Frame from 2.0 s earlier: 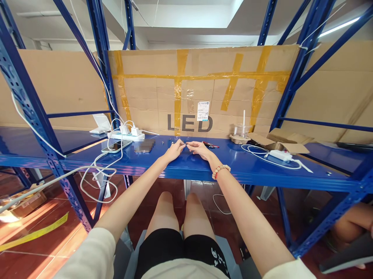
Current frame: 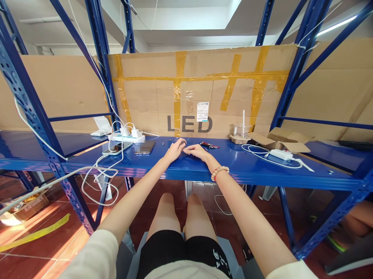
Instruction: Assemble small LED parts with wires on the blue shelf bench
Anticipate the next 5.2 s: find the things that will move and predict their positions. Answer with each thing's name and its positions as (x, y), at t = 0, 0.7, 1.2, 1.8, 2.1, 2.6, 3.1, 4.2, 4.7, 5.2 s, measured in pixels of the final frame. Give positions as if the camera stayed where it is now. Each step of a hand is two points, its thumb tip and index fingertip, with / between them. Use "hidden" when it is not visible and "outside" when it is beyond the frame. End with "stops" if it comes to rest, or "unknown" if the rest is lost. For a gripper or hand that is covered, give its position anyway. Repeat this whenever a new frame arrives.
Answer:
left hand: (184, 144)/(187, 144) (181, 141)/(183, 142) (173, 137)/(174, 136) (177, 138)/(177, 137) (177, 138)/(178, 137) (177, 139)/(177, 137) (182, 144)/(184, 143) stops
right hand: (183, 150)/(184, 151) (194, 143)/(194, 143) (219, 139)/(216, 133) (198, 149)/(199, 147) (198, 150)/(197, 147) (192, 150)/(191, 146) (189, 150)/(188, 149) (188, 151)/(187, 150) (189, 151)/(189, 151) (187, 151)/(189, 151)

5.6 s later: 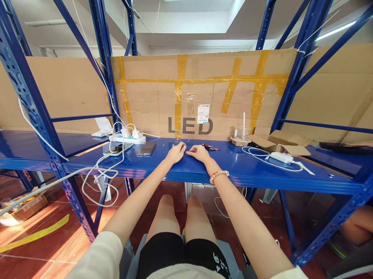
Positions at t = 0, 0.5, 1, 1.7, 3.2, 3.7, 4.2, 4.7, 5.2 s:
right hand: (187, 153)/(189, 153) (188, 150)/(189, 154) (187, 151)/(188, 153) (187, 144)/(187, 144) (185, 145)/(185, 146) (185, 149)/(186, 148) (186, 151)/(189, 151) (185, 150)/(188, 152) (186, 147)/(186, 146)

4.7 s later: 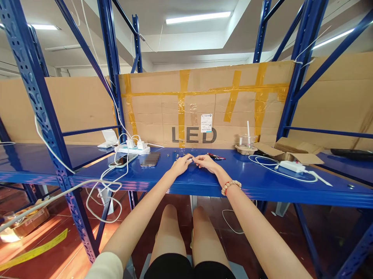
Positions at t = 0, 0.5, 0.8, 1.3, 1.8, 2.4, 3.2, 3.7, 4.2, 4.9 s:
small dark LED part with wires: (192, 159) (191, 158) (192, 159) (192, 160) (191, 161) (187, 156) (186, 156) (184, 159) stops
left hand: (192, 160)/(195, 159) (190, 157)/(193, 158) (192, 159)/(193, 162) (192, 161)/(191, 162) (192, 162)/(193, 162) (184, 152)/(186, 153) (183, 150)/(184, 157) (172, 150)/(173, 152) (160, 153)/(164, 152) (172, 151)/(176, 152)
right hand: (191, 161)/(194, 162) (192, 158)/(192, 157) (192, 161)/(192, 159) (191, 162)/(194, 162) (191, 162)/(196, 163) (194, 152)/(193, 157) (192, 155)/(192, 160) (181, 150)/(179, 150) (183, 158)/(182, 155) (206, 163)/(204, 161)

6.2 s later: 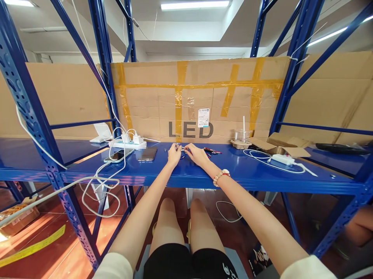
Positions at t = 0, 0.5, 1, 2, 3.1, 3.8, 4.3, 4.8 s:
left hand: (180, 146)/(179, 149) (182, 148)/(184, 150) (184, 147)/(183, 149) (180, 149)/(181, 148) (182, 145)/(183, 148) (186, 152)/(187, 150) (186, 155)/(184, 149) (186, 154)/(183, 146)

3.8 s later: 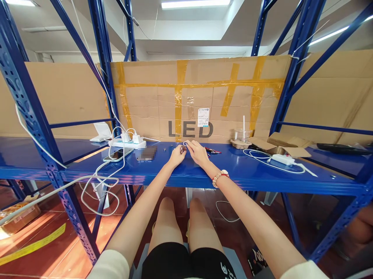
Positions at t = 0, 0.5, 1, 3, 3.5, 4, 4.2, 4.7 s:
right hand: (188, 146)/(185, 142) (186, 148)/(181, 144) (185, 148)/(182, 145) (188, 146)/(187, 154) (184, 153)/(183, 153) stops

